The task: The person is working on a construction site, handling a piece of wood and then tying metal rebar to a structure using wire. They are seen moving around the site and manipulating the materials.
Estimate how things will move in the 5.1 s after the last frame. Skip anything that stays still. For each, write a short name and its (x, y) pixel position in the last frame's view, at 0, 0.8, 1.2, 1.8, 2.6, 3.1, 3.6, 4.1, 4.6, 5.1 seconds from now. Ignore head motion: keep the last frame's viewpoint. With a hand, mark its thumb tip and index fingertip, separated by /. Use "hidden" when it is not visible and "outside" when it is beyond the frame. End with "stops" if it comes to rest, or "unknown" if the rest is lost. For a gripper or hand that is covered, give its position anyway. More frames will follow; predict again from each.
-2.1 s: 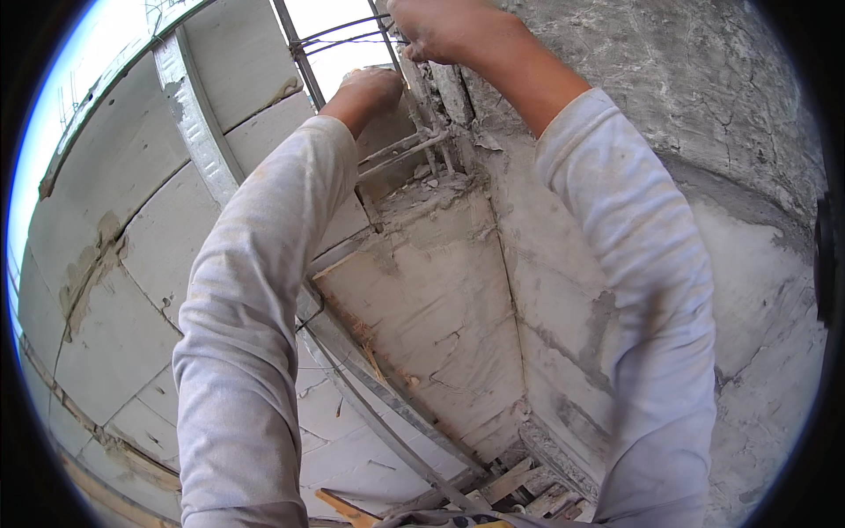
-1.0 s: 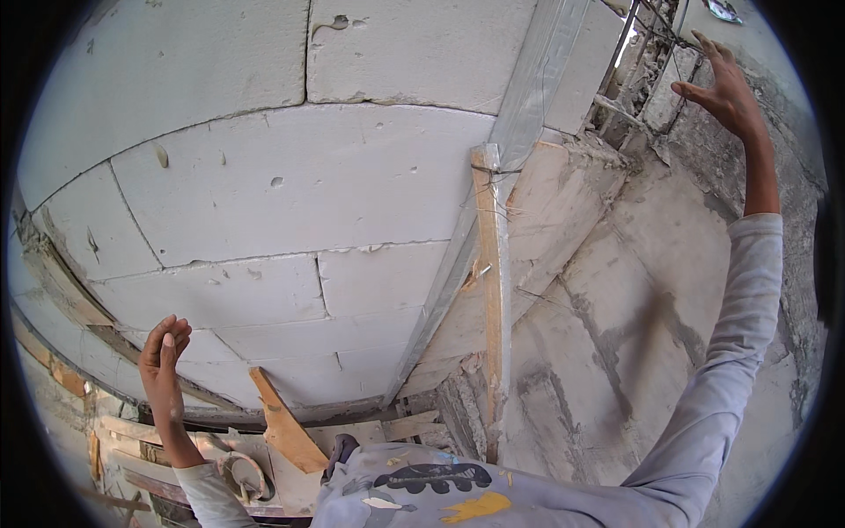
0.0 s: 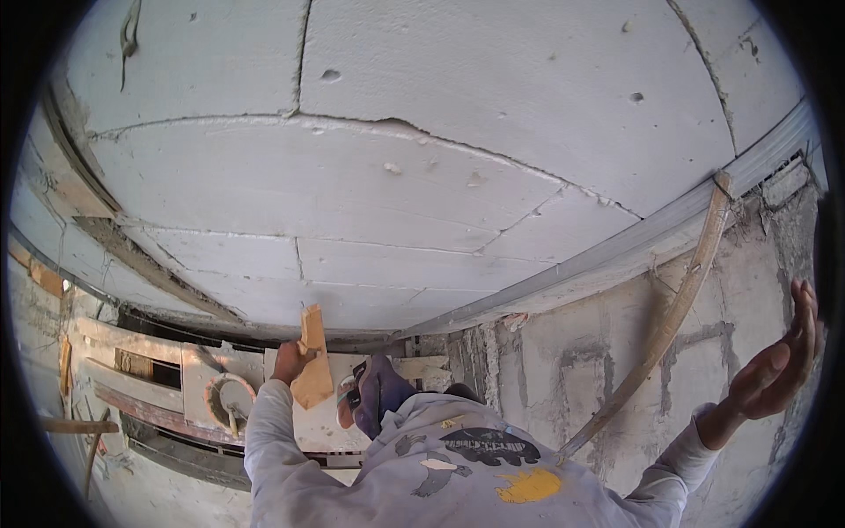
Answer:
right hand: (787, 354)/(813, 303) (497, 407)/(516, 289) (743, 410)/(760, 254) unknown

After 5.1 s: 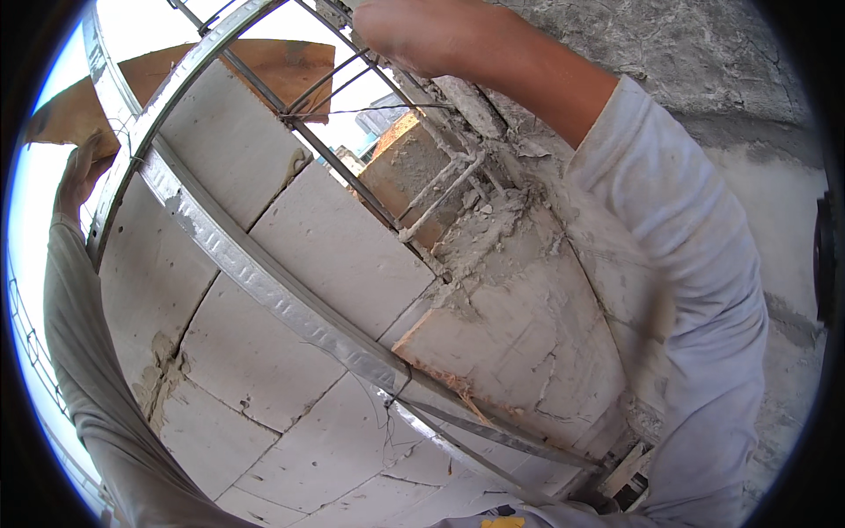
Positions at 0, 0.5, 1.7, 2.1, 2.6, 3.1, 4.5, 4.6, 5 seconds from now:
orange-brown wooden board: (156, 75) (153, 76) (149, 77) (156, 75) (161, 65) (165, 64) (159, 74) (159, 71) (187, 61)
left hand: (97, 132)/(105, 134) (76, 159)/(85, 154) (78, 158)/(87, 155) (78, 145)/(88, 144) (83, 121)/(93, 114) (86, 120)/(93, 116) (97, 109)/(104, 121) (98, 108)/(104, 121) (116, 98)/(118, 109)
right hand: (385, 38)/(384, 43) (372, 11)/(371, 9) (356, 10)/(366, 18) (373, 43)/(382, 58) (378, 42)/(387, 46) (385, 59)/(391, 57) (358, 58)/(366, 61) (357, 48)/(366, 48) (381, 44)/(373, 19)

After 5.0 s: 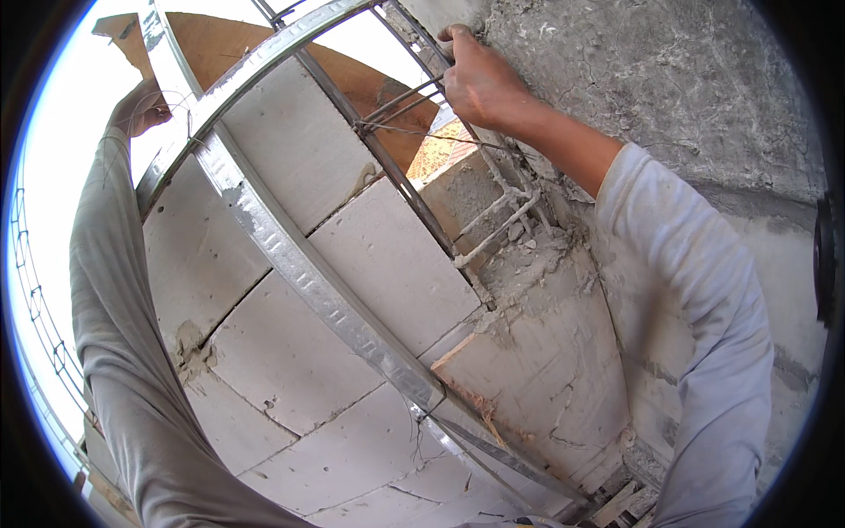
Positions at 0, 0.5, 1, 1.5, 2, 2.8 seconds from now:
orange-brown wooden board: (244, 46) (316, 64) (314, 69) (323, 67) (321, 68) (334, 67)
left hand: (166, 70)/(167, 82) (170, 67)/(175, 73) (170, 66)/(176, 70) (171, 68)/(178, 69) (174, 69)/(181, 68) (180, 75)/(188, 69)
right hand: (454, 67)/(447, 40) (442, 66)/(441, 63) (425, 19)/(430, 38) (457, 50)/(458, 43) (464, 83)/(458, 90) (464, 55)/(473, 63)

